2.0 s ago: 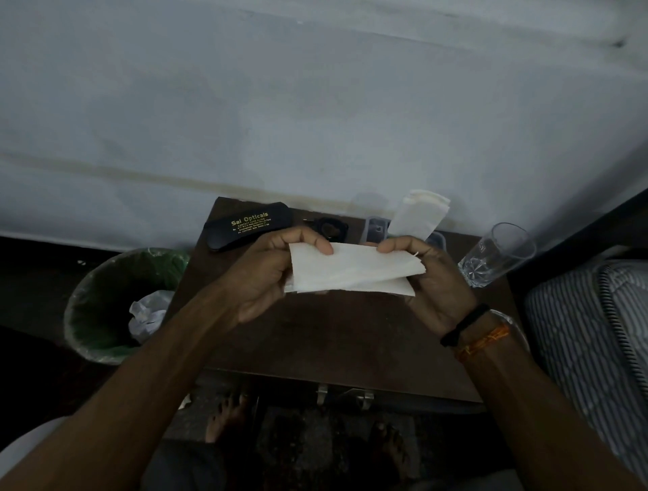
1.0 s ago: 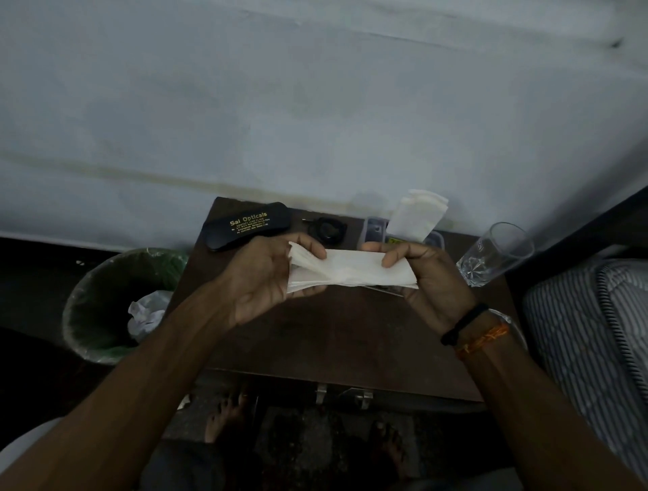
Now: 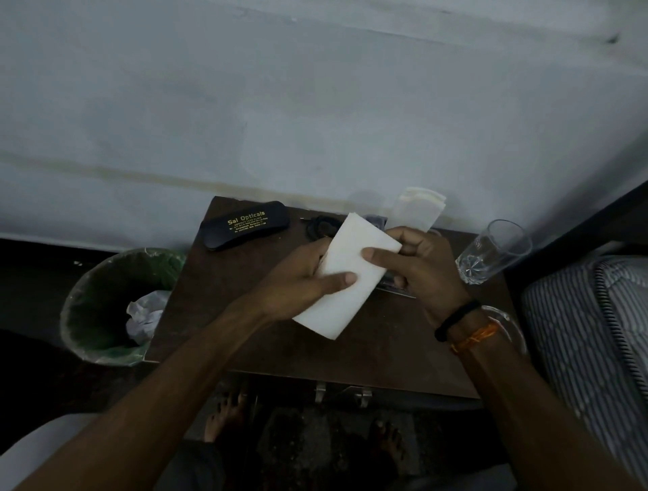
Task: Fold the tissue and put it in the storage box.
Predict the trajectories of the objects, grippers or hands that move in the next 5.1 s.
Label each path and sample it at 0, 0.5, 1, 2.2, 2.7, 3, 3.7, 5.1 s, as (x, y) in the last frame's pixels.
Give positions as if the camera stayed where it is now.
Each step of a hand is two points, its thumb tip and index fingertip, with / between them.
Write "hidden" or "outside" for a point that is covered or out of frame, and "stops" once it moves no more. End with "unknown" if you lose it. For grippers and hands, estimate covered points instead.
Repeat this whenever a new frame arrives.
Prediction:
white folded tissue: (346, 274) (381, 236) (436, 198) (448, 204) (450, 215) (443, 217) (445, 220) (439, 220)
left hand: (358, 274)/(353, 254) (352, 251)/(351, 236) (388, 225)/(368, 214) (390, 238)/(378, 228) (392, 239)/(383, 215) (389, 242)/(383, 217) (387, 240)/(384, 233) (395, 238)/(384, 216)
right hand: (369, 249)/(372, 244) (358, 261)/(362, 239) (406, 234)/(417, 231) (399, 239)/(412, 226) (415, 244)/(423, 235) (411, 250)/(421, 223) (426, 236)/(429, 216) (415, 245)/(421, 215)

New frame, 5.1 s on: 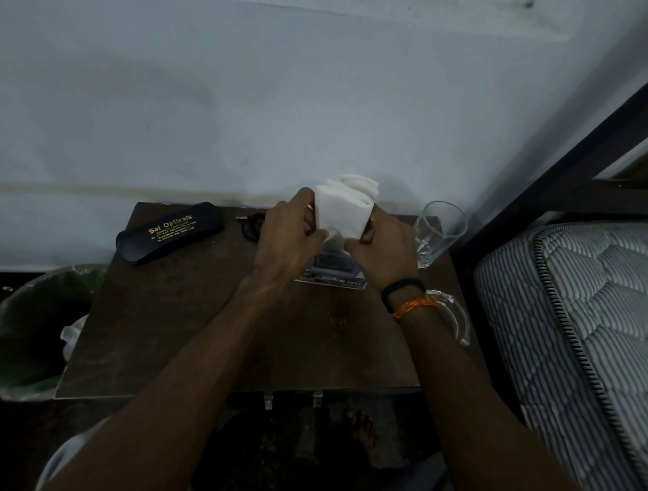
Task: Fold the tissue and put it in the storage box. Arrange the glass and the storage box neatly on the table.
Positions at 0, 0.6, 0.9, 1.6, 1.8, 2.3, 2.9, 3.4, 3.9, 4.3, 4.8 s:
grey plastic storage box: (333, 261) (333, 261) (333, 261) (333, 261) (333, 261) (330, 241) (326, 228) stops
clear drinking glass: (436, 233) (436, 233) (436, 233) (436, 233) (436, 233) (436, 233) (436, 233) (436, 233) (437, 237) (462, 241) (474, 295)
left hand: (329, 231)/(315, 209) (321, 242)/(311, 226) (328, 230)/(317, 209) (335, 245)/(312, 211) (314, 256)/(280, 220) (300, 249)/(290, 245) (305, 253)/(294, 253) (365, 328)/(364, 283) (361, 324)/(361, 287) (357, 320)/(360, 285) (358, 320)/(359, 282)
right hand: (349, 238)/(354, 204) (348, 238)/(354, 208) (346, 235)/(356, 203) (347, 238)/(359, 210) (365, 253)/(386, 234) (351, 257)/(364, 261) (388, 228)/(389, 232) (399, 225)/(476, 203) (405, 234)/(452, 219) (425, 233)/(470, 222) (429, 289)/(471, 272)

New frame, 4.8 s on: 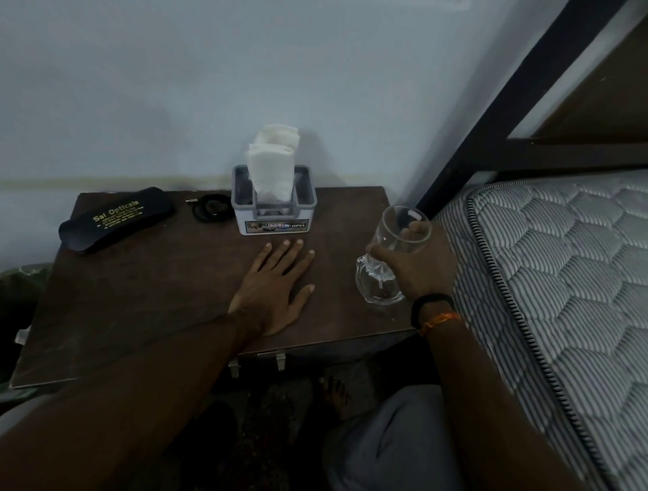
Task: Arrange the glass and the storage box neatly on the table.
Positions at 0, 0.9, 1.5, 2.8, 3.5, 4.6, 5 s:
clear drinking glass: (395, 241) (397, 262) (396, 258) (369, 186) stops
shallow glass dish: (381, 281) (381, 281) (382, 277) (361, 207) stops
left hand: (310, 284)/(310, 250) (310, 284)/(310, 250) (311, 284)/(311, 251) (311, 284)/(310, 250) (290, 288)/(291, 271) (234, 246)/(228, 220) (113, 240)/(76, 203)
right hand: (368, 247)/(406, 228) (371, 272)/(406, 247) (355, 295)/(392, 264) (342, 216)/(369, 197) (300, 237)/(320, 217) (312, 236)/(316, 227) (198, 244)/(202, 218)

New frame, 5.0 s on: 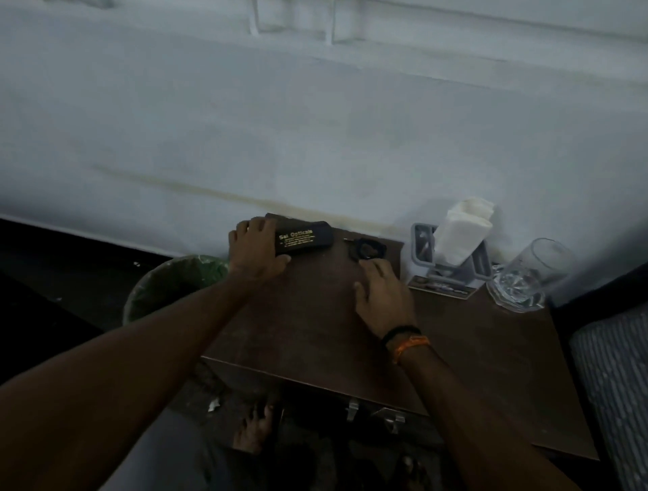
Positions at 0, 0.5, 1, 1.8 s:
left hand: (288, 257)/(272, 222) (285, 256)/(282, 222) (286, 249)/(289, 221) (284, 249)/(292, 222)
right hand: (356, 282)/(362, 259) (356, 262)/(362, 242) (380, 271)/(372, 253) (379, 275)/(373, 252)

